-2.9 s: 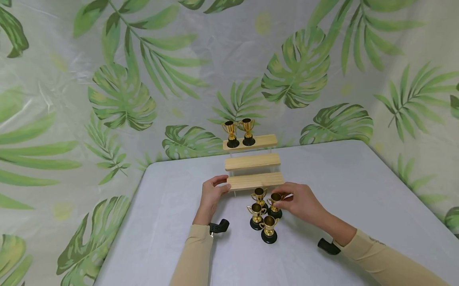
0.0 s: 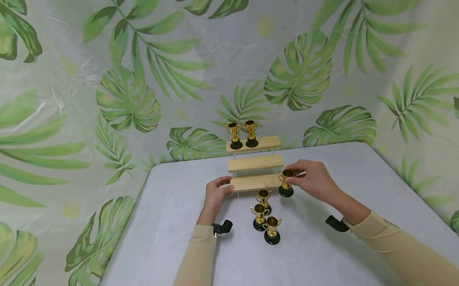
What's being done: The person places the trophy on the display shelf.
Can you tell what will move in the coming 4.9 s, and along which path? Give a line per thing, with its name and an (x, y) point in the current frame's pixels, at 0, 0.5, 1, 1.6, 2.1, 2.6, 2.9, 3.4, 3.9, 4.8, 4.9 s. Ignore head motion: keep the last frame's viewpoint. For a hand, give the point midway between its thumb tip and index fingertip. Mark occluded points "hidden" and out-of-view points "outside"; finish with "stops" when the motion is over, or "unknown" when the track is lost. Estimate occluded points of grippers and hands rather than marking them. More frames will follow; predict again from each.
small gold trophy with black base: (287, 183) (286, 177) (287, 170) (284, 162) (282, 155) (280, 149) (279, 144) (277, 137) (273, 134) (269, 132) (269, 132)
right hand: (287, 176) (286, 170) (286, 162) (284, 154) (282, 147) (280, 141) (280, 136) (277, 129) (273, 125) (268, 123) (268, 123)

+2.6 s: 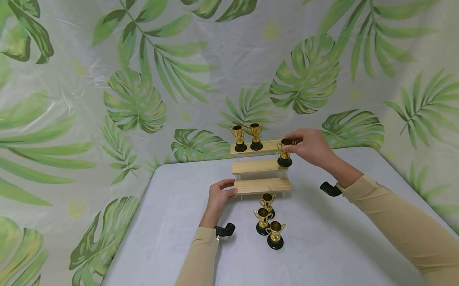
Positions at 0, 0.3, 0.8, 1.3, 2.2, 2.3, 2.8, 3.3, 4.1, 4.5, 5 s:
small gold trophy with black base: (285, 153) (284, 147) (282, 141) (278, 137) (274, 135) stops
right hand: (285, 144) (285, 139) (282, 132) (278, 128) (273, 126) (273, 126) (273, 125) (273, 125) (276, 124) (279, 123) (280, 129)

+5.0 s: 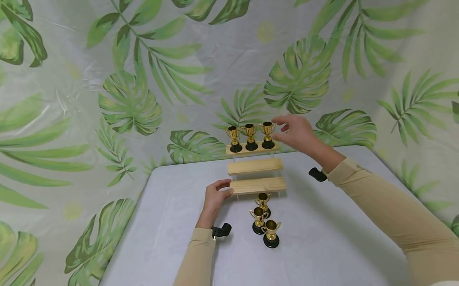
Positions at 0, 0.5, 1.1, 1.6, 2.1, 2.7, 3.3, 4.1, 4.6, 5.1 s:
right hand: (274, 129) (275, 138) (277, 154) (276, 170) (274, 186) (270, 209) (268, 223) stops

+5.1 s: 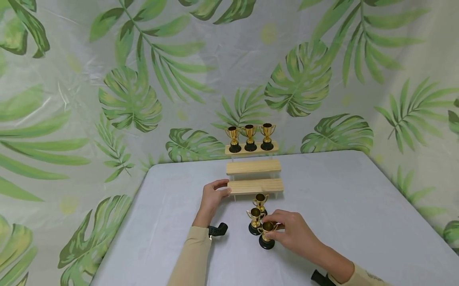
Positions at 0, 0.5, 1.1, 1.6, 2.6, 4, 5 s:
small gold trophy with black base: (267, 235) (267, 236) (272, 232) (278, 226) (281, 210) (279, 189) (274, 169)
right hand: (266, 227) (266, 228) (271, 224) (276, 217) (281, 202) (279, 181) (273, 161)

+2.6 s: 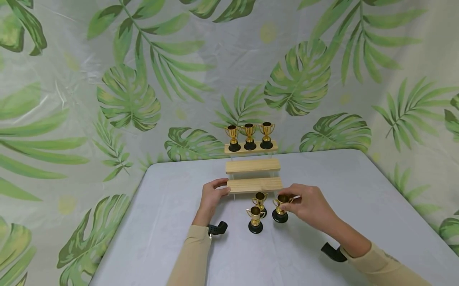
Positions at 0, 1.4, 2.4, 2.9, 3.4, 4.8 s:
small gold trophy with black base: (281, 208) (279, 187) (273, 168) (268, 160) (265, 156) (261, 155)
right hand: (281, 200) (279, 179) (273, 160) (268, 151) (264, 148) (260, 147)

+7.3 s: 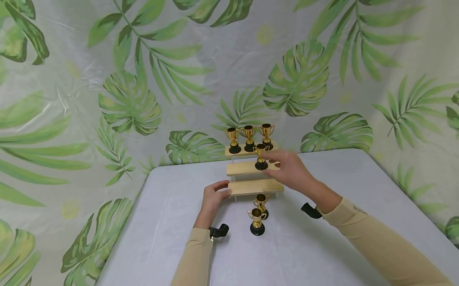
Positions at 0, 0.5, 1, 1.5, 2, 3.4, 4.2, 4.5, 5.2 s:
right hand: (263, 164) (262, 177) (262, 188) (262, 195) (261, 198) (261, 199) (260, 199) (260, 200) (261, 196)

